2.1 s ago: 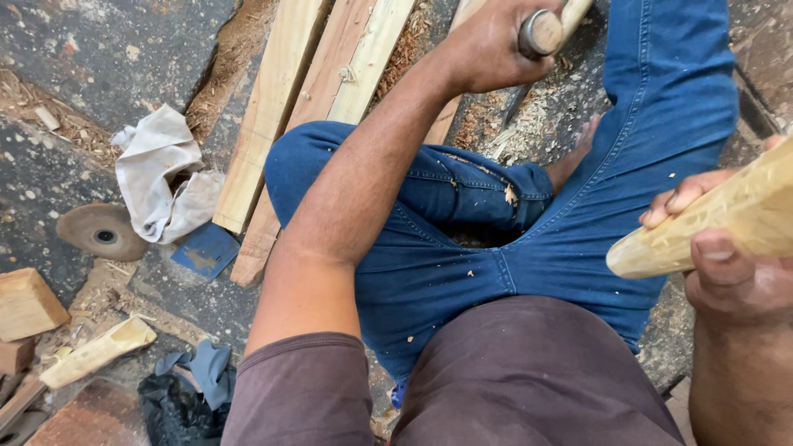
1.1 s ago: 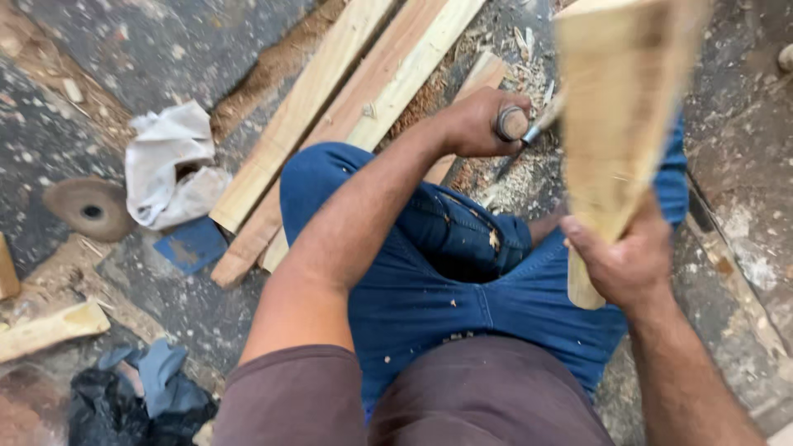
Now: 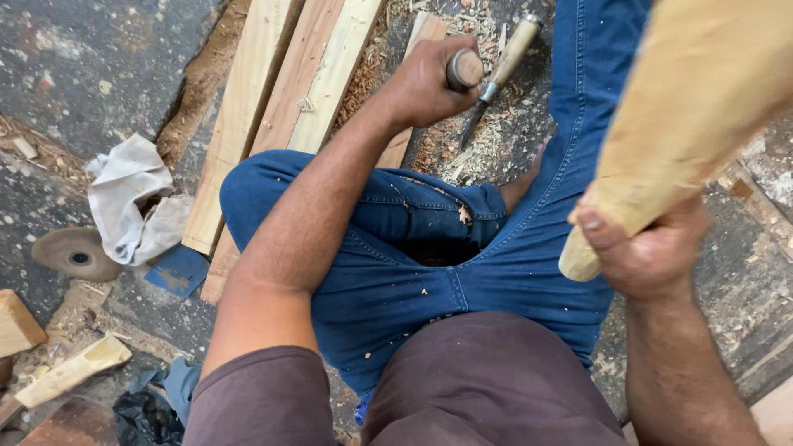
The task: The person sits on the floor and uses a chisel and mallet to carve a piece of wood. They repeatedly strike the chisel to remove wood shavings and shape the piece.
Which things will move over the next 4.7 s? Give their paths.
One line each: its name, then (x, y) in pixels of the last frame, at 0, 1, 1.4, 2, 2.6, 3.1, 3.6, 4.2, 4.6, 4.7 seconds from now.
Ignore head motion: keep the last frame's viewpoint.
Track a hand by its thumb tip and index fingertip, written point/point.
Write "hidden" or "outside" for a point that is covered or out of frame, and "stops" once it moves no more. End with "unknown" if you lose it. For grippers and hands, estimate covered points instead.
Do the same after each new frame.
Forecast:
pale wooden club mallet: (682, 118) (459, 96) (553, 100) (576, 150) (598, 200) (600, 202) (592, 203) (563, 175) (355, 52) (340, 43)
wide chisel with dark handle: (462, 71) (425, 94) (438, 93) (418, 81) (325, 78) (325, 91) (312, 107) (328, 100) hidden hidden
left hand: (474, 97)/(466, 77) (453, 121)/(458, 93) (445, 112)/(447, 90) (429, 91)/(415, 47) (348, 67)/(341, 65) (345, 72)/(335, 72) (335, 86)/(335, 97) (350, 83)/(344, 88) (389, 95)/(382, 84) (391, 93)/(384, 81)
right hand: (593, 219)/(621, 176) (473, 166)/(501, 119) (493, 191)/(515, 147) (556, 223)/(583, 190) (575, 267)/(592, 242) (572, 268)/(587, 250) (564, 269)/(578, 250) (523, 254)/(537, 234) (397, 128)/(391, 12) (402, 140)/(389, 39)

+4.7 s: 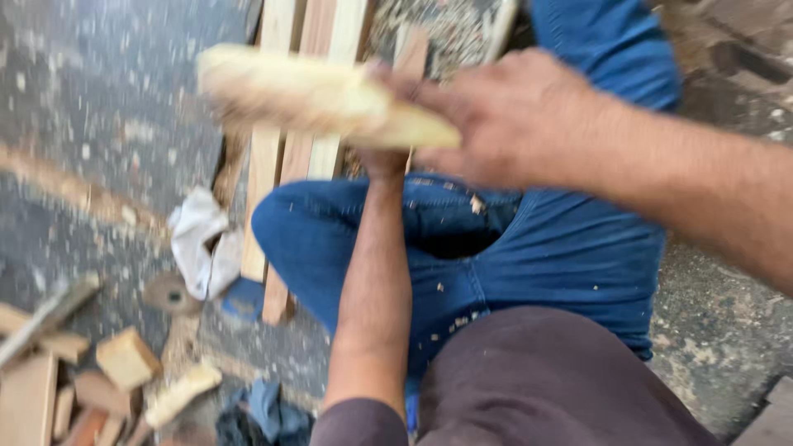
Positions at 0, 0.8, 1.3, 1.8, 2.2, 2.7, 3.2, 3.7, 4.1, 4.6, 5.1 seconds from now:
pale wooden club mallet: (335, 99) (367, 109) (345, 49) (260, 74) (502, 96) (597, 136) (596, 145) (330, 163) (264, 203) (386, 100) (383, 73)
wide chisel with dark handle: hidden hidden hidden hidden (386, 84) (373, 116) (384, 126) (364, 105) (359, 126) hidden hidden
left hand: (405, 99)/(395, 89) (407, 98)/(396, 84) (406, 99)/(394, 81) (403, 98)/(389, 77) (414, 75)/(399, 59) (398, 115)/(376, 114) (405, 115)/(385, 114) (390, 109)/(375, 102) (393, 95)/(379, 84) (411, 87)/(393, 68) (407, 81)/(386, 57)
right hand: (422, 173)/(382, 75) (438, 175)/(404, 87) (445, 165)/(419, 64) (446, 191)/(438, 108) (522, 183)/(526, 98) (599, 214)/(640, 137) (602, 213)/(643, 137) (467, 205)/(437, 157) (411, 229)/(370, 193) (446, 166)/(414, 93) (414, 149)/(379, 55)

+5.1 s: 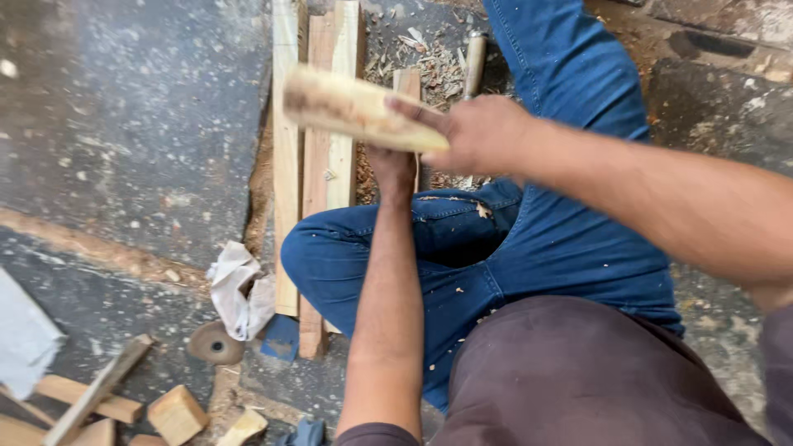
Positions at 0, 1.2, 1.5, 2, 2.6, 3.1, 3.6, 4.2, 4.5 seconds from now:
pale wooden club mallet: (372, 114) (432, 115) (362, 96) (314, 87) (336, 92) (322, 112) (387, 141) (403, 113) (305, 137)
wide chisel with dark handle: hidden (381, 163) (386, 175) (398, 151) hidden hidden hidden hidden hidden
left hand: (410, 122)/(391, 107) (407, 139)/(396, 132) (414, 150)/(404, 135) (426, 126)/(413, 111) (408, 117)/(395, 99) unknown
right hand: (409, 169)/(366, 102) (481, 172)/(463, 88) (472, 196)/(443, 85) (398, 151)/(343, 79) (415, 170)/(364, 93) (430, 200)/(404, 102) (449, 189)/(401, 129) (452, 172)/(416, 94) (462, 210)/(445, 131)

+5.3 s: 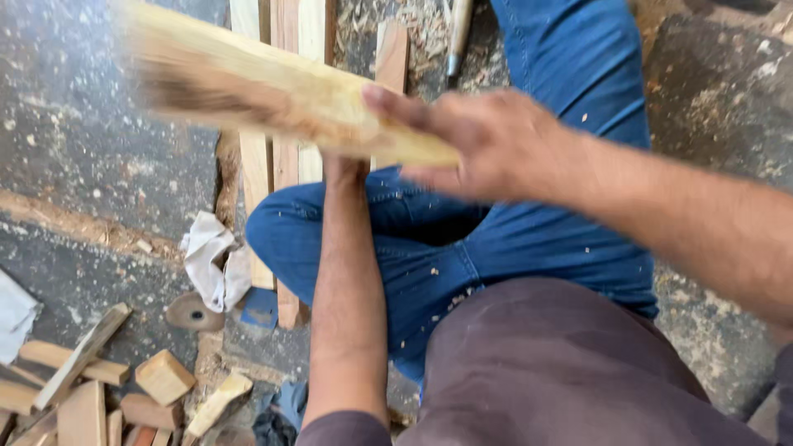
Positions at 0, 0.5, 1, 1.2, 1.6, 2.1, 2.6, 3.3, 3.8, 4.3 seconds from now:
pale wooden club mallet: (297, 99) (239, 106) (243, 109) (334, 120) (344, 119) (401, 111) (360, 92) (379, 108) (561, 179) (540, 190)
wide chisel with dark handle: hidden hidden hidden hidden (351, 147) (348, 140) hidden hidden (361, 121) (236, 99)
right hand: (414, 182)/(364, 90) (406, 213)/(385, 96) (374, 177)/(324, 90) (408, 175)/(357, 104) (402, 174)/(358, 98) (446, 165)/(427, 81) (416, 157)/(352, 84) (442, 193)/(409, 108) (570, 239)/(607, 166) (561, 251)/(592, 176)

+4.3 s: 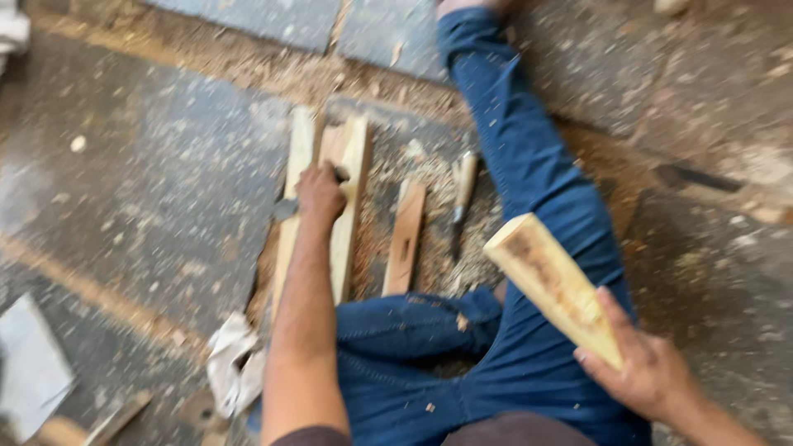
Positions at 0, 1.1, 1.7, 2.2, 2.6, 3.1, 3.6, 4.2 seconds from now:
pale wooden club mallet: (558, 291) (611, 239) (623, 235) (604, 196) (495, 211) (515, 214) (462, 133) (401, 153)
wide chisel with dark handle: (316, 190) (340, 178) stops
narrow chisel with light handle: (462, 202) (375, 171) (416, 176) (469, 187) (471, 195) (483, 218) (405, 184) (428, 187)
left hand: (335, 185)/(332, 173) (375, 173)/(368, 162) (415, 194)/(412, 185) (456, 216)/(453, 206) (461, 225)/(460, 201) (466, 232)/(459, 213) (409, 192)/(403, 182) (442, 201)/(431, 188)
right hand: (579, 355)/(605, 285) (626, 298)/(644, 228) (641, 302)/(667, 230) (612, 280)/(641, 211) (526, 266)/(526, 224) (530, 274)/(533, 239) (484, 234)/(486, 196) (435, 206)/(425, 142)

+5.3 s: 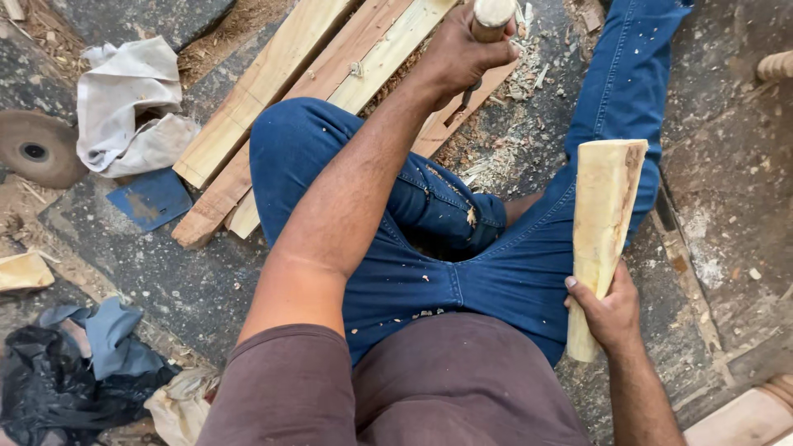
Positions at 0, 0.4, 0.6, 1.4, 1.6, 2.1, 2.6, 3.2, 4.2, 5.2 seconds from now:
pale wooden club mallet: (602, 235) (612, 174) (636, 85) (553, 139) (577, 198) (576, 203) (566, 218) (566, 209) (564, 208) (559, 215)
narrow chisel with light handle: (483, 37) (482, 55) (456, 74) (462, 107) (469, 77) (513, 34) (495, 49) (467, 16) (475, 25) (426, 140)
left hand: (516, 57)/(510, 39) (495, 90)/(495, 44) (481, 102)/(483, 67) (485, 121)/(479, 107) (491, 98)/(486, 88) (538, 46)/(537, 20) (523, 55)/(516, 40) (503, 20)/(487, 16) (503, 23)/(492, 21) (448, 144)/(442, 127)
right hand: (569, 278)/(588, 259) (555, 254)/(585, 224) (514, 189)/(567, 149) (545, 222)/(583, 189) (565, 248)/(592, 229) (562, 239)/(582, 221) (554, 260)/(579, 248) (551, 255)/(576, 241) (544, 262)/(574, 252) (547, 252)/(566, 242)

